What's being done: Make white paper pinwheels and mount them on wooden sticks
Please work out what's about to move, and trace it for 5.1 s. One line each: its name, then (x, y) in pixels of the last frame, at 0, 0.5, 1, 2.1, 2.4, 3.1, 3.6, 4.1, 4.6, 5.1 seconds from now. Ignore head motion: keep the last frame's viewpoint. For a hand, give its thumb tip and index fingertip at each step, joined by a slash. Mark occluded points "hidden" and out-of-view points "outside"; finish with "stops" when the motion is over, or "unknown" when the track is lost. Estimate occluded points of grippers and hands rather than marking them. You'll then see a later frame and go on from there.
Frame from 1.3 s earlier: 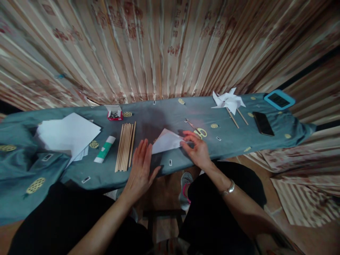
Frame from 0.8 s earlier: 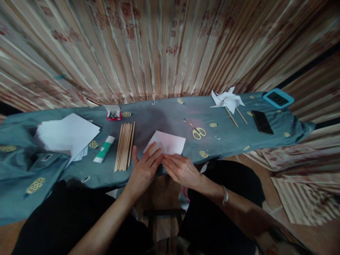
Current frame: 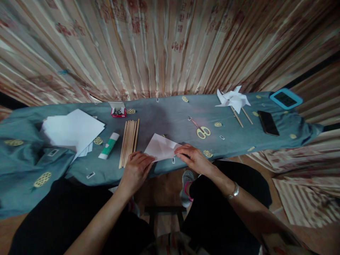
creased white square paper: (160, 148) (158, 146) (156, 146) (157, 146) (157, 145) (159, 147) (160, 149) (159, 149) (164, 148) (160, 136)
left hand: (153, 162)/(156, 160) (149, 157)/(145, 142) (166, 169)/(167, 153) (166, 171)/(165, 154) (166, 170)/(166, 153) (157, 177)/(158, 160) (148, 189)/(149, 171) (150, 185)/(150, 167) (149, 157)/(138, 138) (157, 144)/(154, 143)
right hand: (177, 156)/(174, 157) (168, 142)/(169, 144) (169, 142)/(169, 144) (168, 145)/(168, 141) (168, 150)/(170, 137) (185, 145)/(186, 135) (185, 144)/(186, 135) (175, 150)/(174, 147) (183, 139)/(181, 138) (194, 130)/(191, 123)

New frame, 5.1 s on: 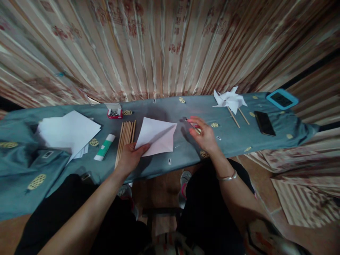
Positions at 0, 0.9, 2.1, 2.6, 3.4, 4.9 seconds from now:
creased white square paper: (156, 137) (139, 120) (142, 122) (146, 124) (145, 125) (149, 128)
scissors with pale yellow-green handles: (194, 127) (180, 133) (173, 149) stops
left hand: (153, 145)/(150, 144) (129, 127)/(128, 125) (133, 130)/(131, 128) (136, 132)/(134, 129) (135, 132)/(134, 129) (139, 135)/(138, 133)
right hand: (190, 130)/(187, 124) (180, 139)/(178, 132) (174, 159)/(166, 153) (172, 159)/(165, 154) (171, 160)/(165, 154) (169, 161)/(165, 153)

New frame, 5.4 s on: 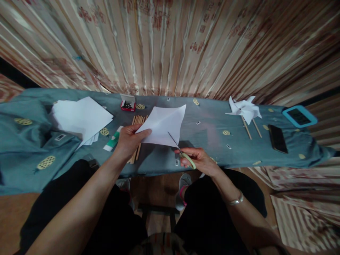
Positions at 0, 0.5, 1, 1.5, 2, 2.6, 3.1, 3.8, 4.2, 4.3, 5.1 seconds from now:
creased white square paper: (163, 125) (165, 127) (165, 127) (167, 129) (166, 130) (167, 132) (167, 131) (161, 127) (172, 152) (172, 153) (161, 126)
scissors with pale yellow-green handles: (181, 151) (182, 150) (182, 151) (181, 151) (181, 151) (181, 152) (181, 152) (207, 137) (189, 138) (189, 139) (186, 130)
left hand: (153, 131)/(151, 128) (156, 134)/(154, 131) (156, 134)/(154, 131) (158, 136)/(156, 133) (158, 137)/(155, 134) (158, 137)/(156, 134) (158, 138)/(155, 134) (150, 134)/(149, 133) (161, 148)/(159, 148) (161, 148)/(159, 146) (167, 143)/(162, 133)
right hand: (180, 162)/(174, 153) (182, 163)/(176, 155) (181, 162)/(177, 154) (180, 163)/(176, 156) (179, 162)/(179, 160) (180, 163)/(180, 160) (179, 162)/(180, 160) (199, 146)/(198, 137) (189, 146)/(188, 133) (188, 144)/(186, 133) (175, 134)/(179, 126)

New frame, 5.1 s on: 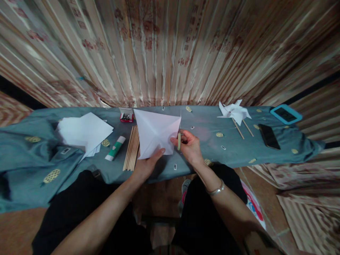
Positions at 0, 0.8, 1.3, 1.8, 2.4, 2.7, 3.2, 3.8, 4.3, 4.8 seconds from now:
creased white square paper: (157, 133) (135, 122) (142, 127) (143, 128) (143, 127) (143, 128) (144, 129) (145, 130) stops
scissors with pale yellow-green handles: (180, 135) (167, 164) (167, 159) stops
left hand: (164, 148)/(158, 140) (141, 134)/(135, 125) (148, 138)/(142, 128) (148, 139)/(144, 132) (147, 138)/(142, 130) (147, 139)/(142, 130) (149, 141)/(142, 131) (148, 141)/(143, 134) (150, 144)/(145, 133) (150, 143)/(145, 134)
right hand: (170, 139)/(173, 132) (164, 176)/(162, 170) (163, 170)/(162, 166) (164, 170)/(162, 166) (163, 172)/(161, 166) (163, 173)/(161, 166) (163, 173)/(161, 165) (163, 171)/(162, 165) stops

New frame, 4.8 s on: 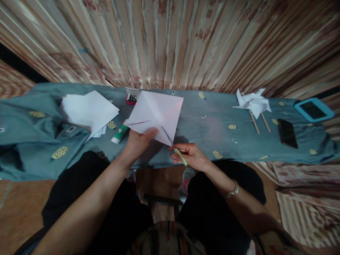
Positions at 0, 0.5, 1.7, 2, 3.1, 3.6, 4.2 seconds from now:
creased white square paper: (155, 115) (158, 118) (160, 120) (161, 120) (167, 126) (175, 134) (188, 117)
scissors with pale yellow-green handles: (174, 147) (175, 147) (175, 147) (175, 146) (210, 120) (200, 124) (218, 116)
left hand: (158, 129)/(153, 118) (160, 131)/(155, 119) (161, 133)/(157, 121) (162, 133)/(159, 126) (161, 138)/(161, 132) (165, 137)/(164, 128) (166, 129)/(166, 129)
right hand: (170, 158)/(169, 153) (170, 160)/(170, 155) (168, 158)/(170, 155) (168, 157)/(170, 156) (207, 125)/(198, 124) (188, 134)/(189, 127) (202, 119)/(203, 116)

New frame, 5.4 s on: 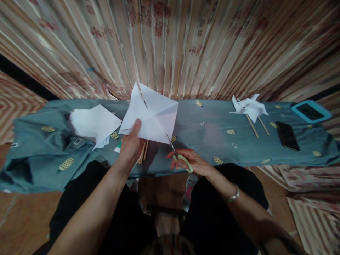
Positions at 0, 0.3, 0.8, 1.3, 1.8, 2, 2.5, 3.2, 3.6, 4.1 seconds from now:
creased white square paper: (150, 116) (151, 116) (151, 117) (150, 116) (150, 117) (154, 119) (153, 118) (157, 121) stops
left hand: (139, 119)/(137, 113) (141, 121)/(138, 113) (140, 121)/(139, 114) (140, 120)/(137, 113) (140, 121)/(137, 114) (142, 122)/(141, 115) (141, 123)/(140, 115) (145, 124)/(144, 117) stops

